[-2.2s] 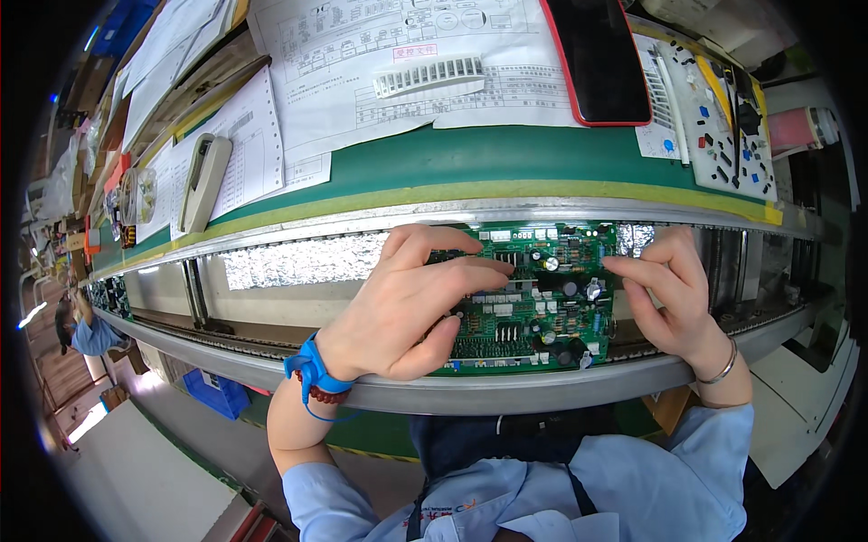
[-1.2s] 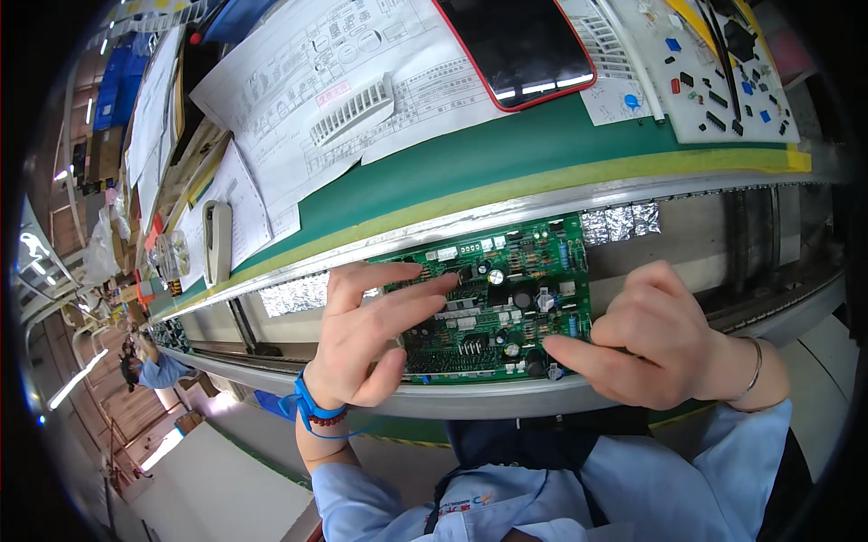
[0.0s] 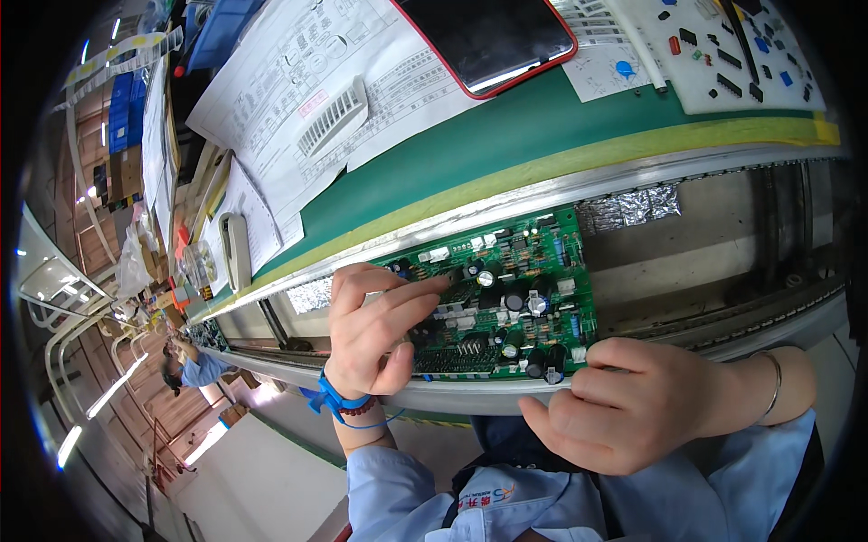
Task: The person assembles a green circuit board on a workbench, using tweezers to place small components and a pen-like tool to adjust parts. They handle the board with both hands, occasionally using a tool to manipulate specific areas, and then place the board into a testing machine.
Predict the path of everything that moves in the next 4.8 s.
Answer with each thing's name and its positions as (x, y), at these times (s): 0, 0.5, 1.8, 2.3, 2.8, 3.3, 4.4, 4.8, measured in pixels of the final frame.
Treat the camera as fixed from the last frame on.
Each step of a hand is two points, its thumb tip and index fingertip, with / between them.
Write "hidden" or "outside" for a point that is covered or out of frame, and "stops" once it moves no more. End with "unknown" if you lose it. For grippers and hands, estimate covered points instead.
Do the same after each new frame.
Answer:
small black electronic component: hidden (461, 270) (463, 265) (464, 285) (556, 353) (561, 347) (459, 262) (461, 265)
left hand: (413, 334)/(430, 297) (437, 286)/(444, 272) (451, 271)/(452, 260) (450, 304)/(452, 293) (518, 359)/(537, 346) (523, 354)/(551, 341) (446, 274)/(444, 255) (445, 281)/(446, 259)
right hand: (560, 415)/(556, 411) (567, 390)/(540, 389) (572, 379)/(541, 370) (577, 362)/(544, 341) (574, 368)/(565, 362) (579, 361)/(570, 356) (586, 352)/(553, 348) (583, 363)/(552, 352)

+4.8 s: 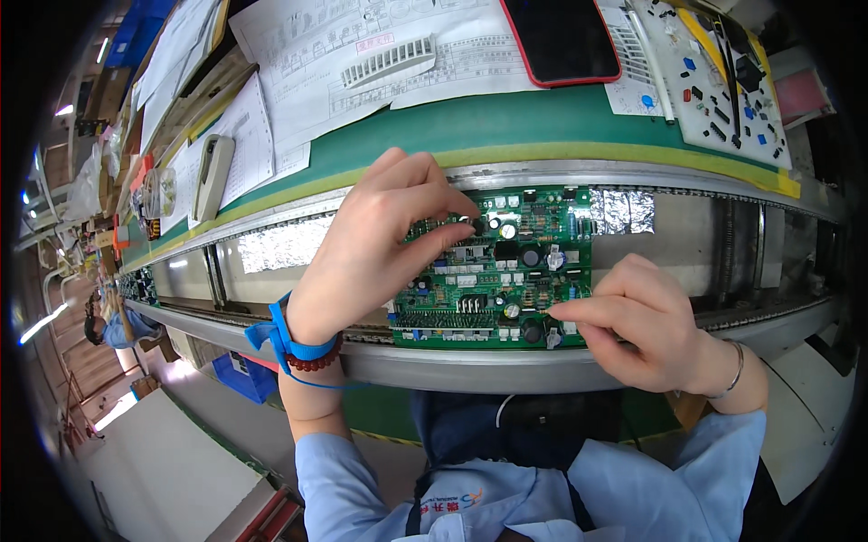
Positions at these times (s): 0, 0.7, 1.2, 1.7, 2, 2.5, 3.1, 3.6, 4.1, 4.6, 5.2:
green circuit board: (491, 270) (491, 270) (491, 270) (491, 270) (491, 270) (491, 270) (491, 270) (491, 270) (600, 277) (676, 288) (697, 291)
left hand: (456, 237)/(465, 214) (461, 230)/(472, 208) (459, 233)/(470, 211) (460, 236)/(472, 214) (462, 239)/(475, 217) (430, 217)/(430, 208) (315, 308)/(319, 298) (356, 289)/(365, 268) (449, 287)/(474, 275) (589, 296)/(592, 288) (376, 143)/(387, 127)

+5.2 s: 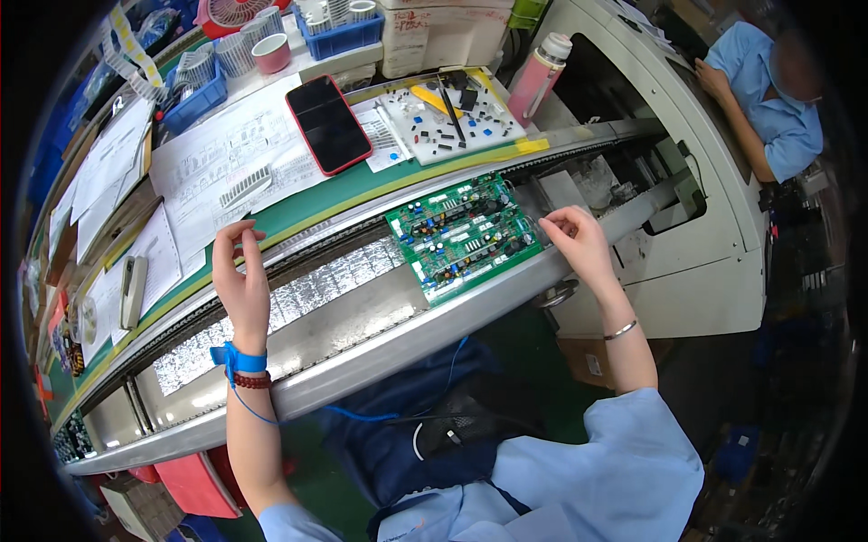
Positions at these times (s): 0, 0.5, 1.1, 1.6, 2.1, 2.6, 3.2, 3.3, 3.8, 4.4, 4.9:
green circuit board: (464, 234) (464, 234) (464, 234) (477, 228) (532, 206) (587, 182) (592, 178) (594, 177) (614, 168) (641, 161) hidden
left hand: (247, 233)/(251, 224) (268, 242)/(272, 234) (276, 244)/(279, 236) (271, 238)/(274, 233) (261, 239)/(267, 235) (253, 243)/(260, 240) (254, 243)/(261, 243) (254, 244)/(261, 243) (251, 245)/(258, 242) (250, 247)/(256, 244) (280, 254)/(277, 255)
right hand: (544, 226)/(549, 224) (531, 195)/(537, 191) (514, 183)/(515, 173) (396, 329)/(397, 272) (454, 273)/(470, 233) (523, 217)/(537, 205) (536, 213)/(548, 207) (539, 211)/(551, 206) (570, 195)/(579, 192) (598, 177)/(606, 177) (544, 195)/(538, 172)

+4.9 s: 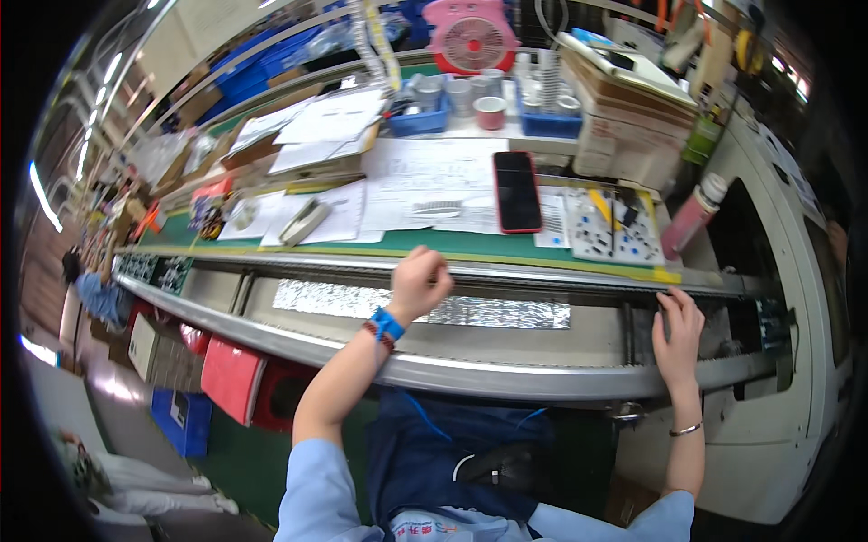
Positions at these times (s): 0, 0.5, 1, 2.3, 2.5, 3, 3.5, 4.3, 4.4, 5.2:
beige stapler: (305, 221) (305, 221) (305, 221) (304, 225) (319, 226) (413, 249) (304, 209) (289, 217) (286, 215) (293, 219)
left hand: (441, 269)/(439, 269) (466, 301)/(463, 297) (481, 308)/(481, 308) (317, 227)/(295, 214) (333, 240)/(311, 233) (414, 278)/(402, 231) (316, 225)/(292, 214) (299, 225)/(290, 214) (298, 224)/(289, 212) (302, 228)/(293, 219)
right hand: (660, 318)/(662, 296) (488, 307)/(485, 295) (491, 305)/(490, 302) (495, 310)/(489, 308) (500, 309)/(494, 309) (501, 310)/(495, 308) (494, 313)/(489, 310) (472, 299)/(473, 299) stops

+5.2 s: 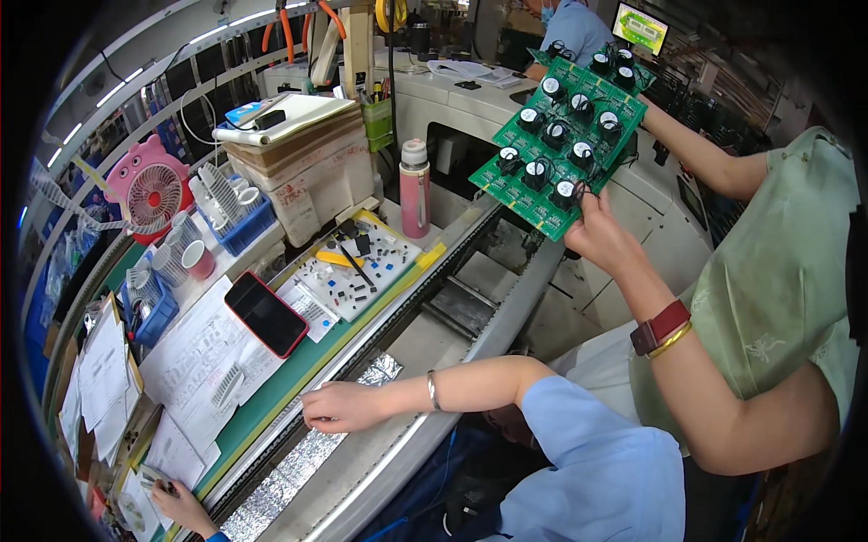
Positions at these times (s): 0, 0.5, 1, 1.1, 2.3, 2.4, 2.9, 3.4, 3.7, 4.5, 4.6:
right hand: (318, 428)/(320, 426) (318, 429)/(322, 426) (320, 430)/(322, 429) (320, 430)/(322, 428) (321, 430)/(324, 428) (321, 431)/(323, 428) (324, 430)/(326, 428) (332, 423)/(329, 422) stops

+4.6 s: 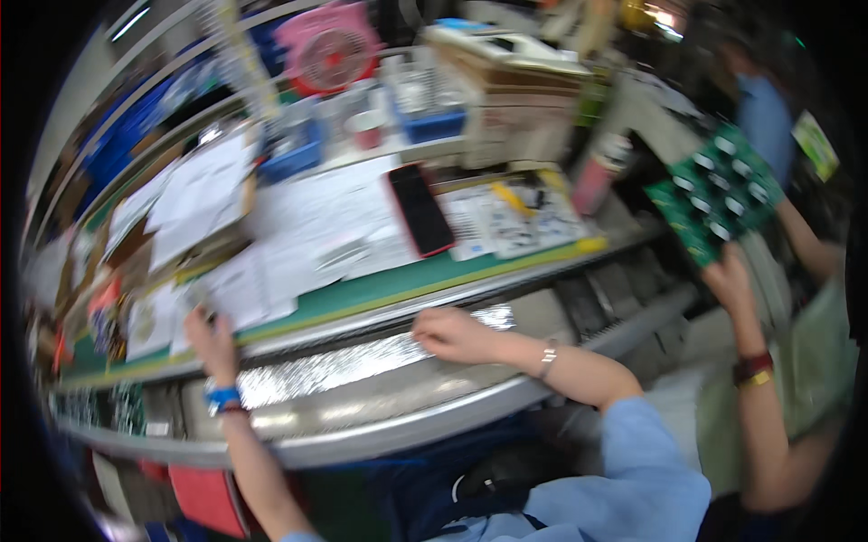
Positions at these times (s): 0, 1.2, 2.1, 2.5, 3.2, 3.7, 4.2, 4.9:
left hand: (216, 319)/(198, 308) (206, 318)/(191, 308) (205, 319)/(191, 309) (204, 319)/(191, 308) (203, 318)/(189, 308) (195, 310)/(185, 307) (190, 315)/(184, 311) (214, 311)/(208, 304)
right hand: (419, 344)/(415, 341) (405, 347)/(406, 346) (405, 346)/(406, 345) (405, 347)/(407, 346) (402, 347)/(404, 346) (393, 349)/(393, 348) (394, 352)/(394, 350) (425, 346)/(420, 346)

